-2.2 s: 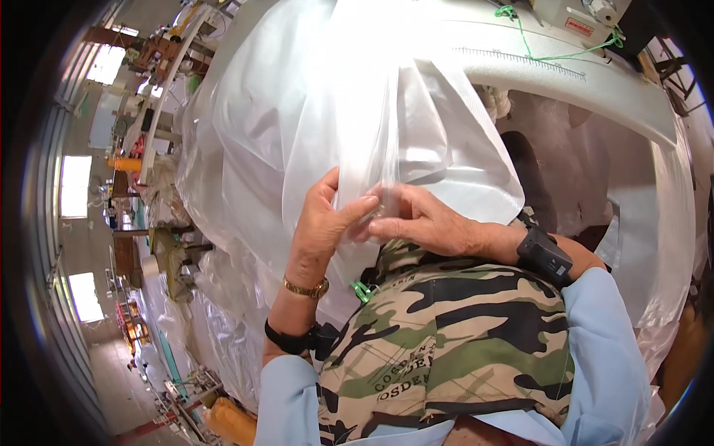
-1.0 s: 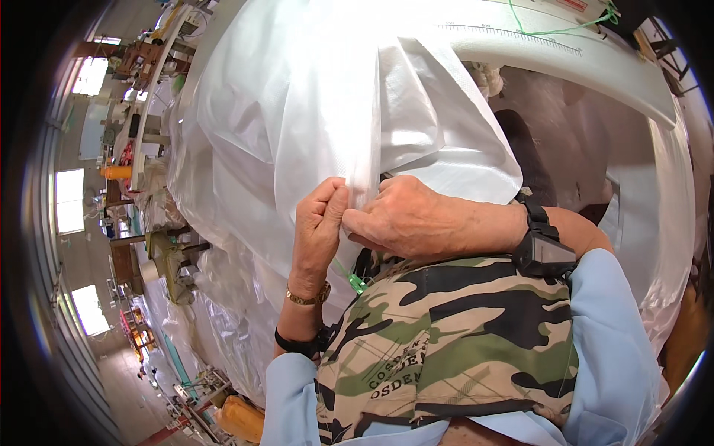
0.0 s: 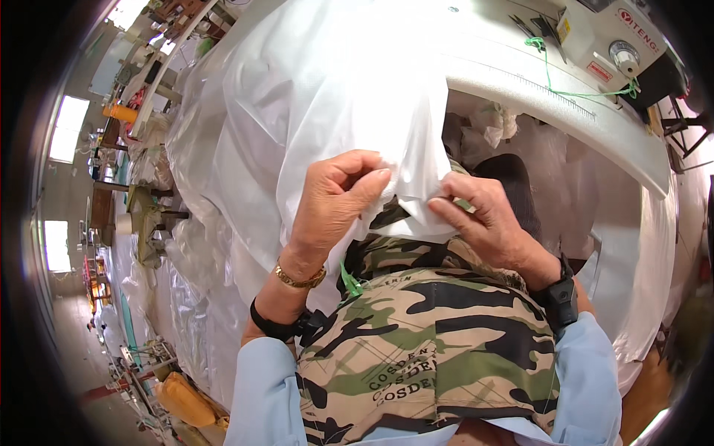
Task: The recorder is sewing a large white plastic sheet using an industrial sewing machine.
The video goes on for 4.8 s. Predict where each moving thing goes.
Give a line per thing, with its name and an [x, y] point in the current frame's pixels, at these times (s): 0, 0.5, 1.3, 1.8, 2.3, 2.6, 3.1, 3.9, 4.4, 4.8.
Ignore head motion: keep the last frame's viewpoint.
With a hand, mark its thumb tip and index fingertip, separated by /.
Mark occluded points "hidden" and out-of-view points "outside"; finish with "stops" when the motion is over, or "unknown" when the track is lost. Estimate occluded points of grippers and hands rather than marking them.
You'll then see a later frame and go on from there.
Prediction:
large white plastic sheet: [324, 111] [321, 113] [306, 63] [308, 111] [309, 136] [306, 139] [303, 138] [309, 118] [327, 74] [322, 57]
left hand: [382, 171]/[388, 167] [384, 171]/[383, 181] [333, 154]/[324, 155] [375, 196]/[376, 190] [376, 189]/[376, 186] [373, 191]/[373, 178] [369, 171]/[366, 167] [365, 178]/[365, 161] [392, 168]/[384, 174] [395, 116]/[387, 119]
right hand: [433, 203]/[444, 204] [380, 231]/[387, 225] [310, 153]/[294, 132] [357, 167]/[350, 145] [394, 157]/[398, 146] [383, 139]/[384, 132] [390, 141]/[392, 126] [410, 82]/[414, 56] [413, 47]/[429, 27] [417, 48]/[433, 26]

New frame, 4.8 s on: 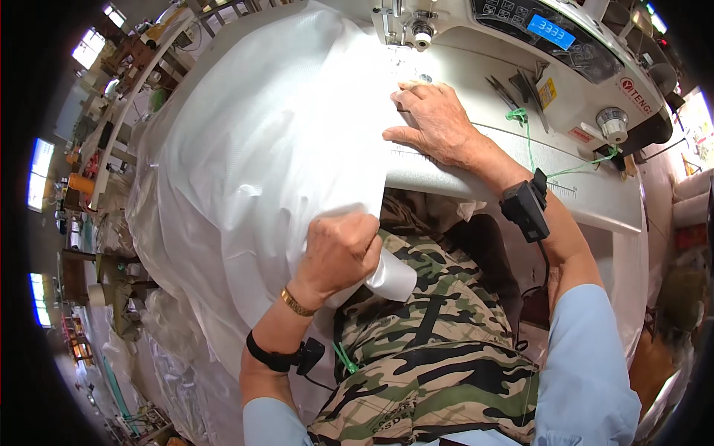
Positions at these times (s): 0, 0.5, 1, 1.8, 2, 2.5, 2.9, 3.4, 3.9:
large white plastic sheet: [279, 162] [267, 140] [255, 152] [295, 203] [304, 214] [301, 193] [315, 196] [309, 195] [340, 212]
left hand: [370, 232]/[363, 239] [383, 142]/[374, 149] [396, 178]/[372, 135] [206, 363]/[234, 331] [204, 357]/[231, 330] [218, 326]/[227, 328] [330, 326]/[329, 314] [238, 269]/[254, 272] [342, 309]/[336, 313]
right hand: [385, 136]/[401, 101] [390, 133]/[397, 93] [406, 120]/[406, 91] [460, 204]/[472, 209] [500, 228]/[500, 237] [387, 365]/[374, 353] [341, 395]/[335, 364] [389, 134]/[386, 124] [406, 334]/[405, 337]

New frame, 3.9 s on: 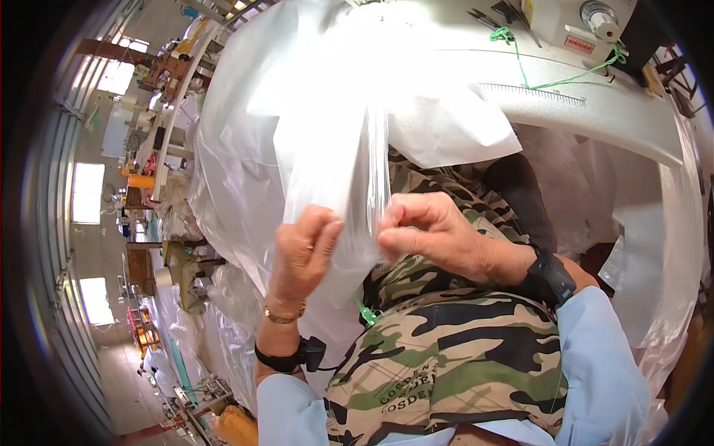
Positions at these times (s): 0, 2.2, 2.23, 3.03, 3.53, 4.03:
large white plastic sheet: [318, 134] [271, 198] [271, 200] [256, 84] [275, 141] [285, 150]
left hand: [336, 222]/[333, 228] [357, 199]/[365, 175] [354, 193]/[364, 173] [297, 120]/[286, 129] [344, 200]/[346, 201] [335, 211]/[336, 206]
right hand: [381, 238]/[386, 245] [372, 202]/[353, 188] [371, 207]/[352, 191] [281, 147]/[277, 128] [335, 208]/[328, 191] [347, 188]/[343, 175]

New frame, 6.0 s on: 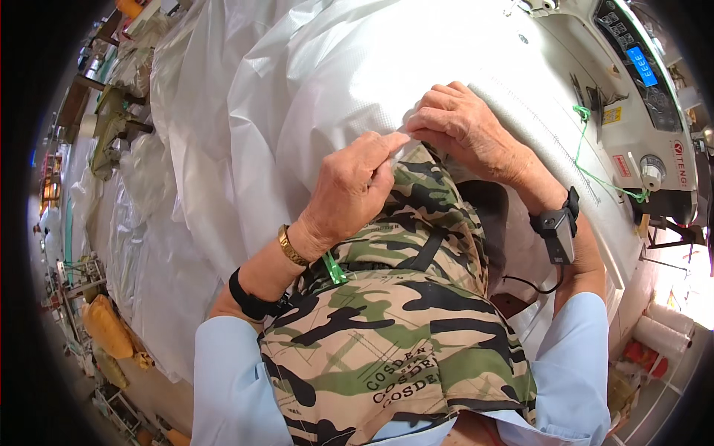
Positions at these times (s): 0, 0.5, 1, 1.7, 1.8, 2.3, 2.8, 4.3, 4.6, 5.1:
large white plastic sheet: [307, 106] [303, 81] [325, 49] [364, 33] [366, 25] [376, 14] [361, 7] [361, 3] outside outside
left hand: [391, 160]/[405, 132] [400, 149]/[409, 131] [374, 139]/[385, 126] [371, 146]/[388, 134] [391, 156]/[404, 149] [404, 137]/[392, 140] [445, 75]/[438, 74] [476, 49]/[469, 50] [473, 41]/[469, 43] [476, 32]/[472, 32]
right hand: [417, 136]/[416, 129] [422, 123]/[445, 104] [445, 86]/[467, 66] [466, 54]/[480, 42] [468, 47]/[484, 34] [468, 59]/[489, 40] [468, 60]/[492, 34] [500, 45]/[492, 37] [497, 44]/[493, 37] [490, 43]/[494, 36]

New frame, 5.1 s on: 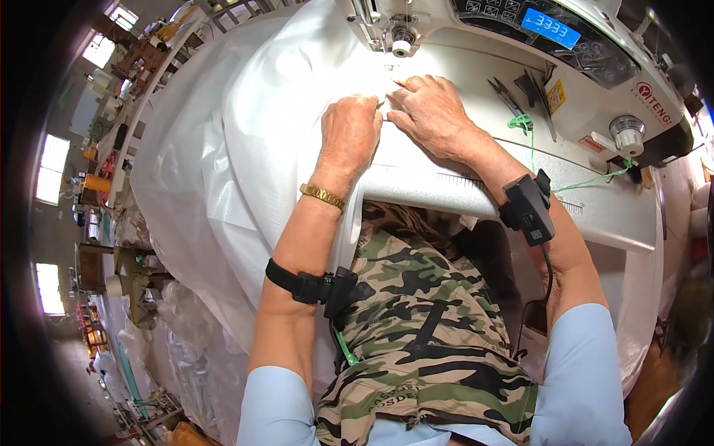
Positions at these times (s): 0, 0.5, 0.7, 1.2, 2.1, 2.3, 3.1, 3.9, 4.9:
large white plastic sheet: [257, 151] [245, 163] [284, 166] [304, 158] [273, 195] [266, 203] [245, 199] [191, 226] [259, 210]
left hand: [373, 110]/[370, 112] [357, 117]/[356, 100] [194, 75]/[199, 58] [238, 113]/[225, 105] [187, 249]/[182, 245] [176, 244]/[164, 231] [219, 345]/[207, 341] unknown
right hand: [391, 113]/[394, 96] [394, 123]/[392, 100] [406, 116]/[409, 87] [439, 118]/[437, 91] [414, 126]/[414, 109] [385, 234]/[390, 214] [263, 304]/[258, 283] [306, 242]/[316, 250] [398, 82]/[403, 79]

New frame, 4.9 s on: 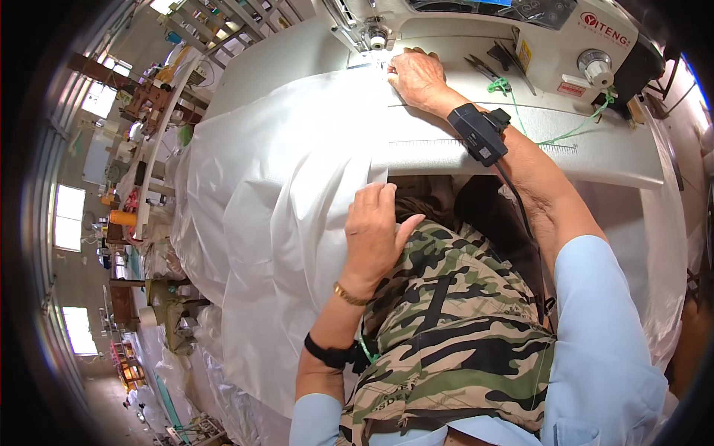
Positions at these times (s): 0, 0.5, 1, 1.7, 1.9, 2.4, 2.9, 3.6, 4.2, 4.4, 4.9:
large white plastic sheet: [284, 201] [288, 196] [298, 187] [308, 190] [319, 197] [316, 201] [311, 210] [318, 208] [316, 213] [311, 213] [317, 207]
left hand: [415, 214]/[395, 190] [358, 191]/[361, 176] [406, 201]/[396, 181] [294, 183]/[294, 189] [274, 182]/[273, 192] [332, 216]/[314, 211] [319, 270]/[315, 255] [329, 261]/[328, 247] [267, 190]/[276, 194] [266, 188]/[274, 194] [362, 240]/[358, 244]
right hand: [389, 76]/[393, 73] [388, 74]/[396, 71] [407, 60]/[405, 57] [383, 202]/[386, 213] [422, 192]/[410, 211] [400, 225]/[406, 208] [386, 236]/[388, 225] [341, 310]/[349, 298] [375, 106]/[370, 110] [365, 141]/[364, 150] [392, 231]/[388, 224]

